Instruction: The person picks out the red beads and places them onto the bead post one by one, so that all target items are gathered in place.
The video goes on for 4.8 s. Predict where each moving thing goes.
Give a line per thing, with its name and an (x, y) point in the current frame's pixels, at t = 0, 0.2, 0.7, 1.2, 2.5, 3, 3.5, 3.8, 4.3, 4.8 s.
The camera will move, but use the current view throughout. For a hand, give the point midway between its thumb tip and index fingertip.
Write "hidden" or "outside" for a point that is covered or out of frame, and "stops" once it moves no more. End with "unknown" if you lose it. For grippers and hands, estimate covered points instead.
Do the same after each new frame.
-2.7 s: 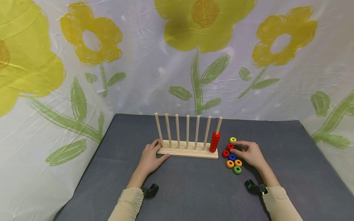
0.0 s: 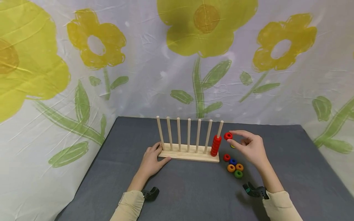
red bead: (228, 136) (228, 133) (229, 130) (229, 126) (231, 122) (228, 120) (225, 120) (224, 119) (222, 121) (222, 123)
right hand: (223, 137) (223, 134) (224, 130) (225, 128) (226, 123) (223, 121) (220, 120) (219, 120) (218, 122) (217, 124)

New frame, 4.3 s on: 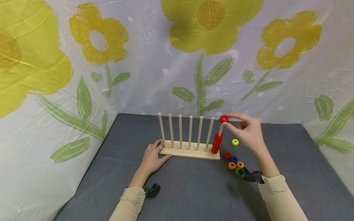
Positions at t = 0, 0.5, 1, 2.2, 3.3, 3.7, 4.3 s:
red bead: (224, 119) (223, 121) (223, 122) (220, 133) stops
right hand: (220, 120) (219, 122) (220, 123) (223, 125) (232, 134) (233, 138) (233, 141)

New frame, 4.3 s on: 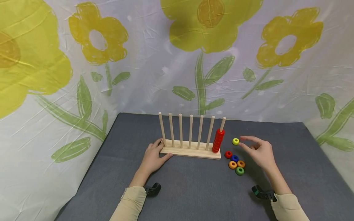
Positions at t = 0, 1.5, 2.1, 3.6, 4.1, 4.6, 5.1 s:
red bead: (228, 155) (228, 155) (227, 155) (234, 145) (236, 142) (233, 138) (232, 135)
blue bead: (235, 158) (233, 161) (229, 164) stops
right hand: (234, 140) (226, 152) (222, 154) (229, 145) (230, 143) (228, 138) (227, 136)

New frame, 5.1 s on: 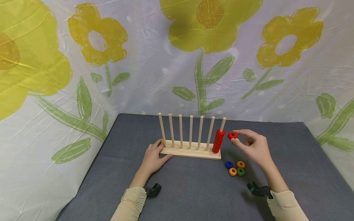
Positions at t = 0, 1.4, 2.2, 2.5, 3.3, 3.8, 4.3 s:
red bead: (232, 136) (229, 123) (227, 117) (226, 116) (225, 120) (223, 123) (221, 128)
right hand: (227, 136) (225, 123) (224, 118) (222, 117) (220, 121) (219, 123) (221, 126)

